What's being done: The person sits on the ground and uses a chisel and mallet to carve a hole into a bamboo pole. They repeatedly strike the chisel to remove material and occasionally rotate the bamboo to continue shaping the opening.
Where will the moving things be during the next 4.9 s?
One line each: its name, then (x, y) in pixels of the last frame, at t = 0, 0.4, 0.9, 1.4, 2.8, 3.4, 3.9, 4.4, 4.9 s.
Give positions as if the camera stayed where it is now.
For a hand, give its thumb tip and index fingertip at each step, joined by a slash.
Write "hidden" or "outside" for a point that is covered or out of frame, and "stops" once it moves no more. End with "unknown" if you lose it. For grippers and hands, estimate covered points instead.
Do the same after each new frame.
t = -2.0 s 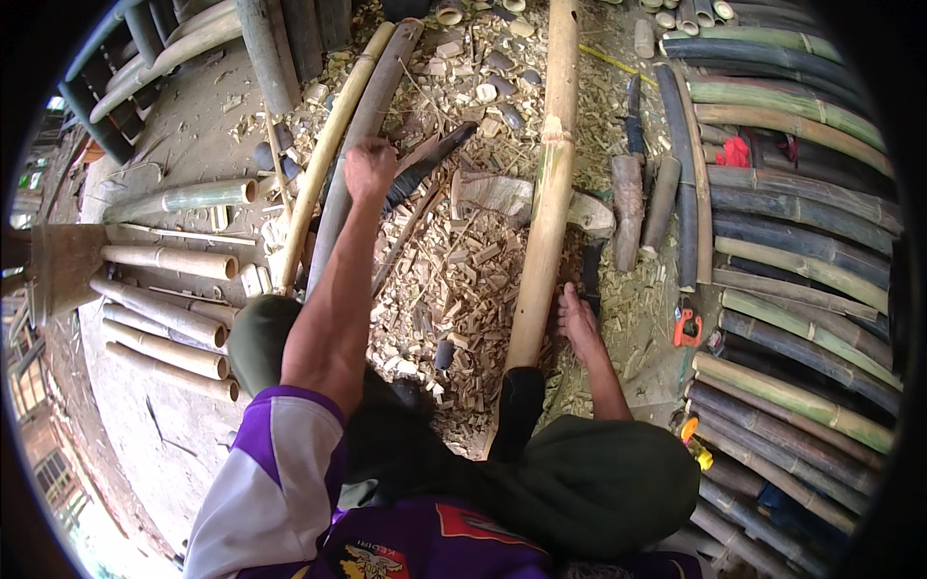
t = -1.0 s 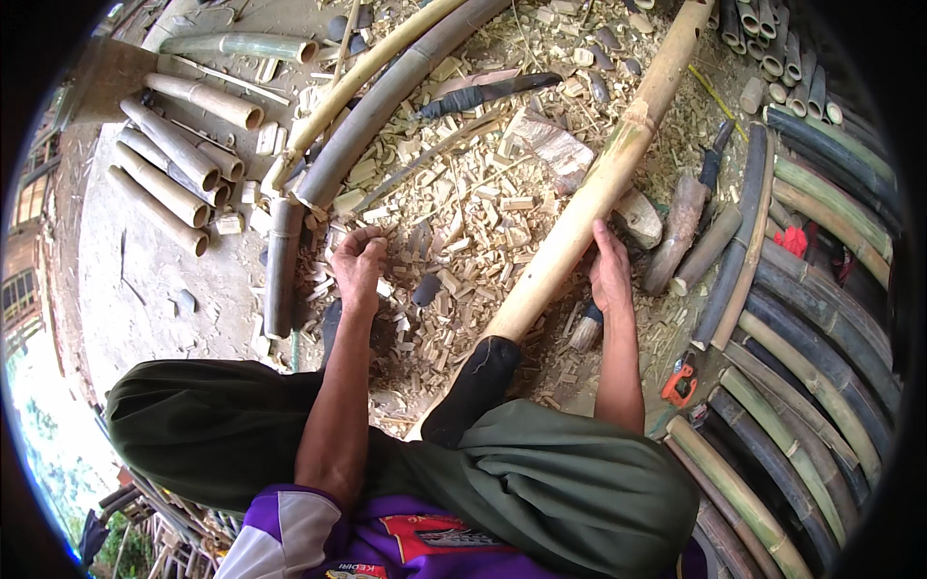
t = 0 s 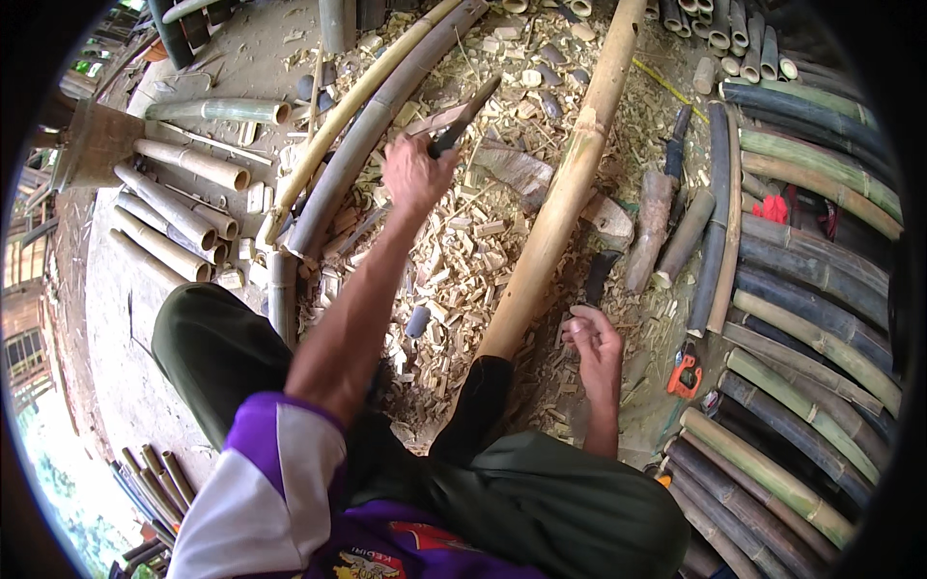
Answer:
knife with dark wrapped handle: (458, 126) (645, 339) (657, 327) (555, 336) (586, 257) (662, 308) (558, 308) (568, 311) (552, 316)
thin pale yellow bamboo pole: (339, 116) (339, 116) (339, 116) (339, 116) (339, 116) (339, 116) (339, 116) (339, 116) (342, 82)
thick tan bamboo pole with holes: (568, 195) (568, 195) (568, 195) (568, 195) (566, 223) (557, 201) (577, 174) stops
left hand: (447, 158)/(432, 154) (598, 403)/(601, 365) (444, 301)/(452, 306) (409, 273)/(418, 275) (507, 360)/(490, 354) (519, 326)/(505, 307) unknown
right hand: (575, 323)/(573, 309) (655, 324)/(635, 309) (644, 319)/(629, 313) (555, 346)/(563, 348) (589, 257)/(606, 267) (663, 323)/(669, 312) (547, 310)/(543, 303) (553, 321)/(551, 315) (539, 325)/(536, 322)

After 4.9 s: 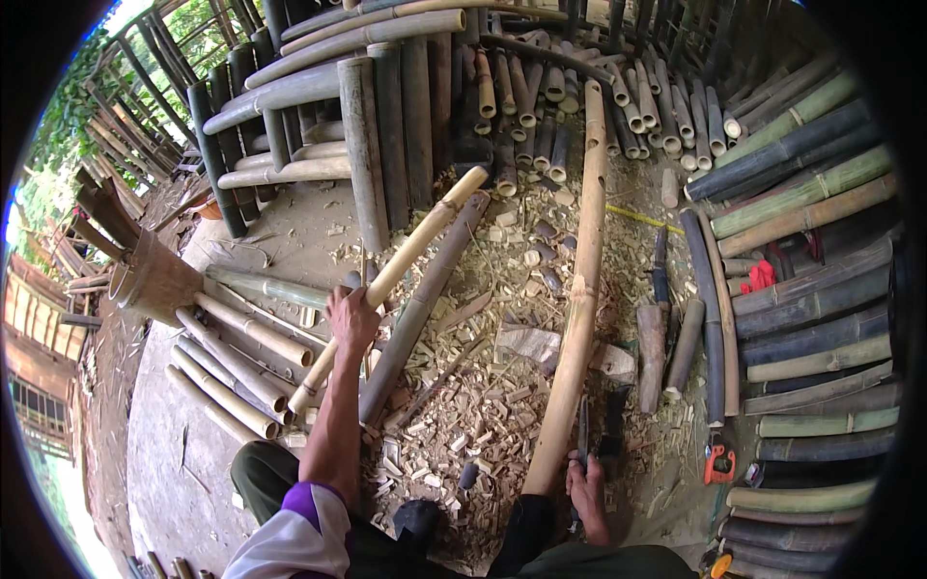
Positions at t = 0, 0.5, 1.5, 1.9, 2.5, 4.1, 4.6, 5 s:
knife with dark wrapped handle: (582, 452) (603, 441) (589, 395) (588, 385) (582, 397) (651, 430) (632, 394) (629, 392)
thin pale yellow bamboo pole: (385, 282) (394, 332) (705, 453) (711, 473) (707, 469) (696, 471) (677, 424) (681, 429)
left hand: (374, 307)/(364, 295) (380, 317)/(381, 304) (674, 477)/(679, 430) (686, 495)/(694, 450) (680, 493)/(686, 452) (684, 492)/(682, 442) (710, 441)/(710, 412) (706, 465)/(714, 423)
right hand: (572, 461)/(569, 459) (593, 442)/(587, 442) (596, 398)/(606, 399) (592, 385)/(606, 393) (588, 401)/(597, 399) (661, 447)/(660, 438) (605, 434)/(609, 414) (609, 434)/(609, 415)

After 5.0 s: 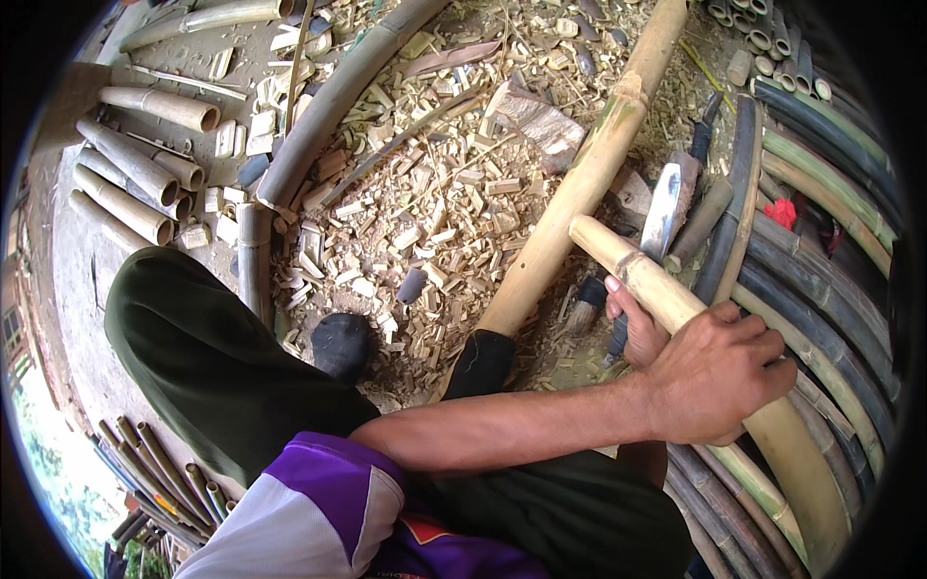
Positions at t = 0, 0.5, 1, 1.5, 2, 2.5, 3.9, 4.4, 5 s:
knife with dark wrapped handle: (652, 249) (628, 233) (598, 274) (633, 318) (536, 136) (402, 79) outside (552, 124) (537, 157)
thin pale yellow bamboo pole: (717, 347) (721, 354) (735, 344) (460, 50) (417, 88) stops
wooden club mallet: (682, 188) (682, 188) (682, 188) (682, 188) (682, 188) (682, 188) (682, 188) (680, 236) (696, 309)
thick tan bamboo pole with holes: (598, 162) (598, 162) (598, 162) (598, 162) (599, 135) (613, 145) stops
left hand: (731, 414)/(766, 378) (723, 380)/(753, 355) (728, 348)/(748, 330) (441, 105)/(414, 86) (517, 204)/(530, 193) (417, 129)/(425, 120) outside (532, 129)/(525, 120) (525, 158)/(492, 136)
right hand: (612, 289)/(616, 262) (605, 274)/(606, 254) (617, 289)/(620, 275) (628, 317)/(617, 313) (548, 224)/(580, 217) (530, 228)/(562, 229) (650, 261)/(668, 260) (672, 244)/(663, 238) (650, 331)/(639, 311)

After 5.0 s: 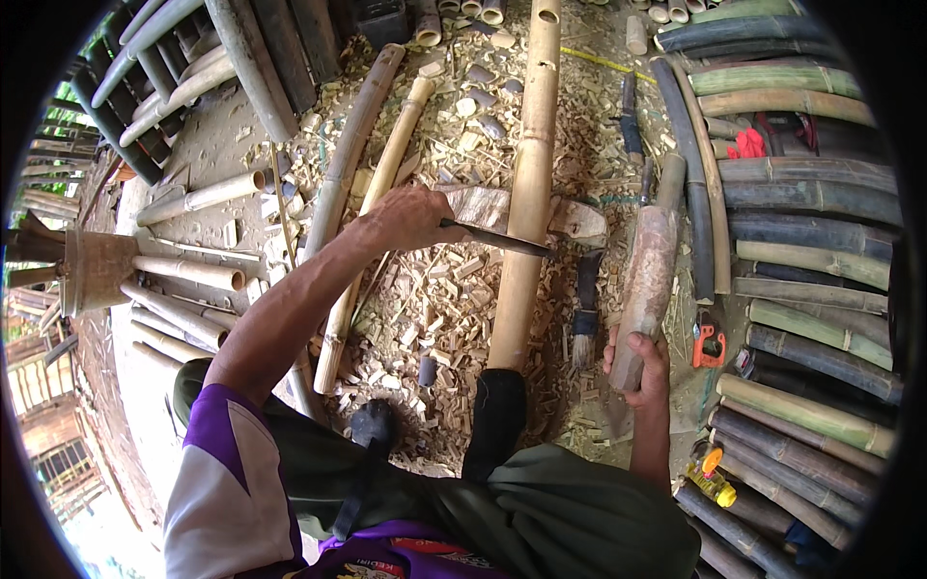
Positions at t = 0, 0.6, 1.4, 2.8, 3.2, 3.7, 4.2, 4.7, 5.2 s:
knife with dark wrapped handle: (478, 233) (476, 238) (479, 234) (486, 238) (485, 236) (476, 240) (499, 236) (462, 292) (465, 288)
wooden club mallet: (646, 297) (623, 244) (613, 240) (551, 214) (565, 183) (517, 232) (644, 259) (628, 267) (547, 314)
left hand: (466, 240)/(438, 232) (461, 244)/(435, 232) (462, 241)/(430, 234) (472, 246)/(436, 233) (475, 247)/(436, 234) (467, 254)/(431, 246) (466, 233)/(451, 225) (439, 298)/(427, 281) (429, 281)/(425, 282)
right hand: (634, 335)/(624, 321) (607, 319)/(634, 255) (605, 310)/(619, 256) (599, 263)/(605, 220) (586, 256)/(599, 217) (561, 282)/(579, 235) (623, 305)/(621, 290) (613, 312)/(613, 304) (596, 302)/(584, 287)

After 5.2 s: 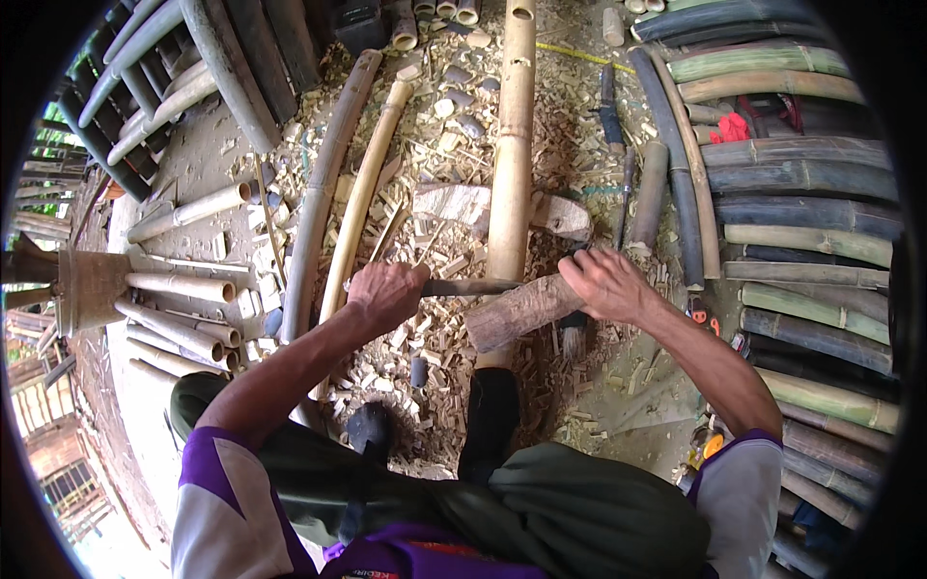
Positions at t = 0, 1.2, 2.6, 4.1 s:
knife with dark wrapped handle: (449, 288) (445, 284) (463, 239) (454, 292)
wooden club mallet: (530, 308) (518, 301) (610, 254) (590, 196)
left hand: (413, 283)/(409, 284) (409, 283)/(407, 279) (449, 244)/(421, 243) (437, 295)/(419, 282)
right hand: (581, 293)/(567, 280) (571, 309)/(563, 282) (594, 314)/(604, 277) (576, 251)/(581, 216)

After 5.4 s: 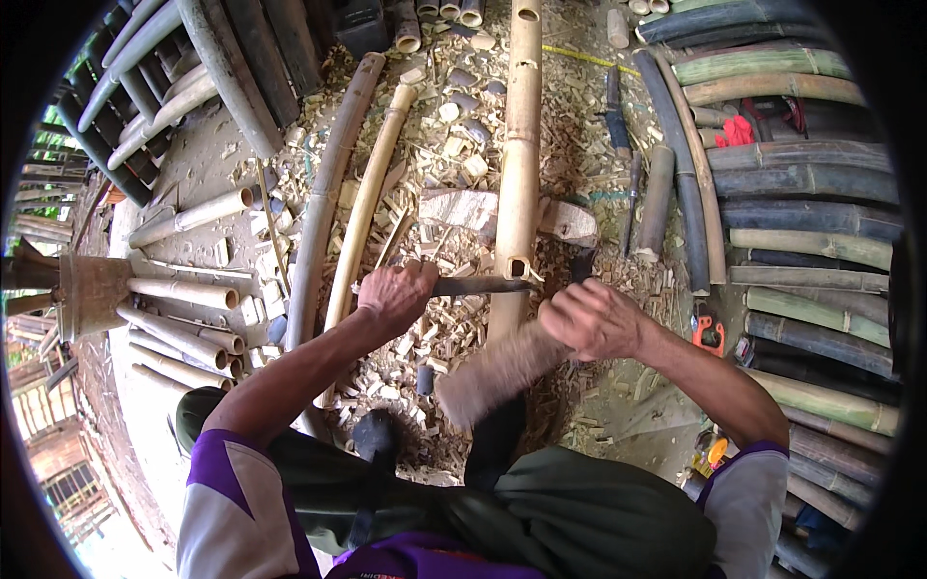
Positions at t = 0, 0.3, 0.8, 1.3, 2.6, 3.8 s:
knife with dark wrapped handle: (456, 287) (461, 284) (473, 233) (457, 253) (476, 275) (395, 199)
wooden club mallet: (507, 368) (510, 364) (605, 201) (539, 255) (613, 304) (619, 210)
left hand: (421, 283)/(420, 277) (419, 280)/(420, 274) (451, 247)/(433, 243) (447, 263)/(404, 257) (458, 276)/(445, 267) (520, 319)/(499, 310)
right hand: (569, 324)/(562, 298) (562, 311)/(560, 289) (604, 271)/(626, 229) (566, 308)/(578, 257) (597, 342)/(614, 317) (612, 255)/(637, 240)

